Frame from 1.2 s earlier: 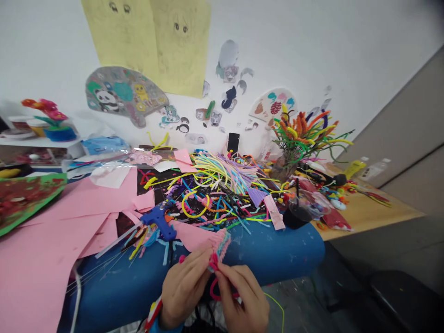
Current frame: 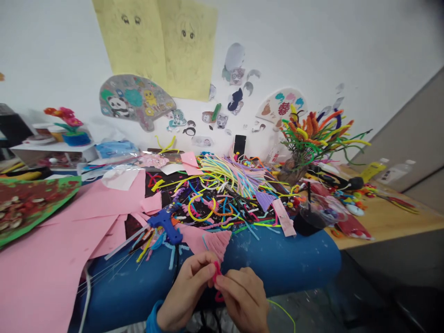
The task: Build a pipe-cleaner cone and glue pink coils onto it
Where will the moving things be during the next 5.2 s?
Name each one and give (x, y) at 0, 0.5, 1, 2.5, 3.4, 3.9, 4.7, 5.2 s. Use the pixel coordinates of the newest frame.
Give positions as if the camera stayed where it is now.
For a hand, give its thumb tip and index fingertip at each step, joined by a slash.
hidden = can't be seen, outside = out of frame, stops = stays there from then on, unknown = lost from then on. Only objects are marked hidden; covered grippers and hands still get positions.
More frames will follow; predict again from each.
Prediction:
hot pink pipe cleaner coil: (216, 272) (214, 274) (209, 273) (209, 279) (217, 275) (221, 282) (228, 302) (229, 284)
left hand: (220, 264)/(216, 278) (213, 264)/(212, 278) (205, 262)/(207, 275) (208, 267)/(210, 280) (220, 268)/(218, 283) (224, 275)/(220, 292) (234, 291)/(225, 311) (225, 287)/(229, 289)
right hand: (225, 283)/(217, 282) (221, 276)/(214, 268) (211, 283)/(207, 274) (211, 285)/(208, 287) (222, 280)/(220, 285) (228, 297)/(226, 296) (235, 298)/(227, 295) (235, 284)/(232, 290)

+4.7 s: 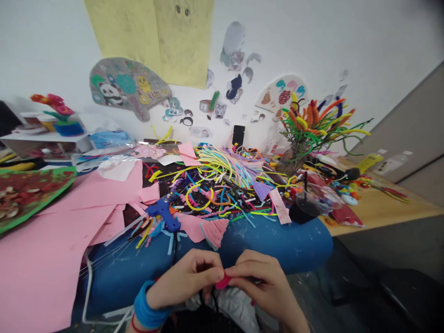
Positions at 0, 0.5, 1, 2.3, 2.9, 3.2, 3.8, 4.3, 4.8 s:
hot pink pipe cleaner coil: (223, 282) (225, 266) (221, 265) (221, 265) (219, 267) (218, 269) (212, 262) (218, 263) (212, 268)
left hand: (229, 272)/(220, 290) (221, 269)/(224, 270) (222, 257)/(221, 263) (221, 256)/(220, 263) (222, 259)/(219, 266) (223, 266)/(218, 272) (214, 254)/(213, 258) (217, 261)/(216, 265) (215, 257)/(213, 266)
right hand: (229, 278)/(222, 276) (231, 266)/(227, 271) (231, 262)/(223, 265) (227, 263)/(219, 266) (228, 264)/(222, 265) (222, 261)/(219, 267) (220, 272)/(212, 257) (224, 268)/(218, 265) (222, 270)/(215, 270)

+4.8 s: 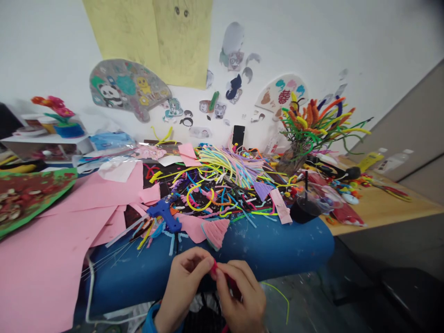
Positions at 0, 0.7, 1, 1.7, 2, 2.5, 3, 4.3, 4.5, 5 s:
hot pink pipe cleaner coil: (214, 268) (220, 256) (217, 257) (221, 285) (221, 287) (224, 265) (224, 256) (216, 271) (215, 279) (215, 290)
left hand: (216, 257)/(215, 266) (223, 258)/(225, 262) (220, 256)/(220, 265) (224, 288)/(217, 293) (220, 293)/(216, 298) (219, 261)/(220, 260) (221, 254)/(221, 250) (216, 264)/(220, 268) (218, 269)/(221, 271) (217, 282)/(221, 279)
right hand: (223, 270)/(216, 270) (228, 267)/(222, 263) (225, 272)/(219, 270) (228, 286)/(224, 289) (223, 289)/(214, 288) (229, 266)/(227, 271) (229, 254)/(223, 266) (221, 264)/(219, 277) (220, 274)/(219, 285) (220, 280)/(217, 290)

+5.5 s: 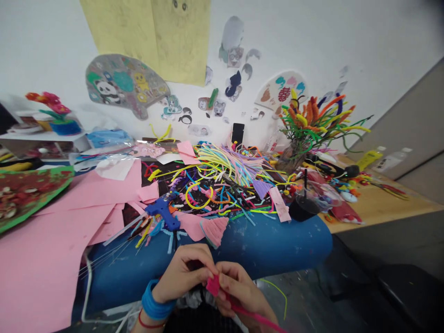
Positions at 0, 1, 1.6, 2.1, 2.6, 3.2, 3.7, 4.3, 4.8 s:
hot pink pipe cleaner coil: (214, 285) (214, 206) (212, 212) (219, 223) (224, 225) (221, 231) (221, 238) (218, 231) (218, 226)
left hand: (214, 273)/(218, 275) (210, 209)/(219, 203) (213, 201)/(213, 211) (224, 215)/(220, 228) (229, 214)/(224, 228) (225, 220)/(221, 236) (225, 234)/(222, 245) (220, 229)/(217, 244) (218, 225)/(219, 230)
right hand: (219, 276)/(215, 285) (217, 204)/(215, 214) (215, 220)/(212, 219) (230, 226)/(219, 228) (231, 230)/(226, 231) (226, 231)/(225, 238) (228, 237)/(228, 239) (224, 228)/(225, 233) (223, 224)/(223, 230)

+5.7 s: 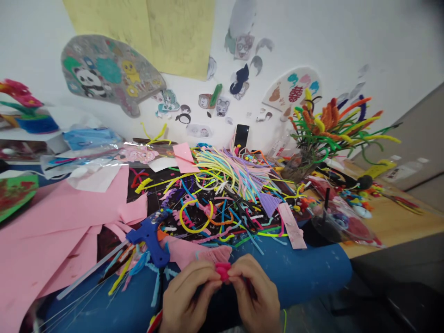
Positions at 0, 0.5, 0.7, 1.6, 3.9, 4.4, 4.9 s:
hot pink pipe cleaner coil: (223, 271) (219, 279) (219, 286) (213, 273) hidden hidden (230, 272)
left hand: (216, 273)/(222, 282) (216, 271)/(217, 259) (223, 283)/(219, 273) (218, 268)/(215, 272) unknown
right hand: (236, 271)/(228, 283) (232, 281)/(223, 287) (232, 285)/(224, 283) (222, 274)/(216, 271) unknown

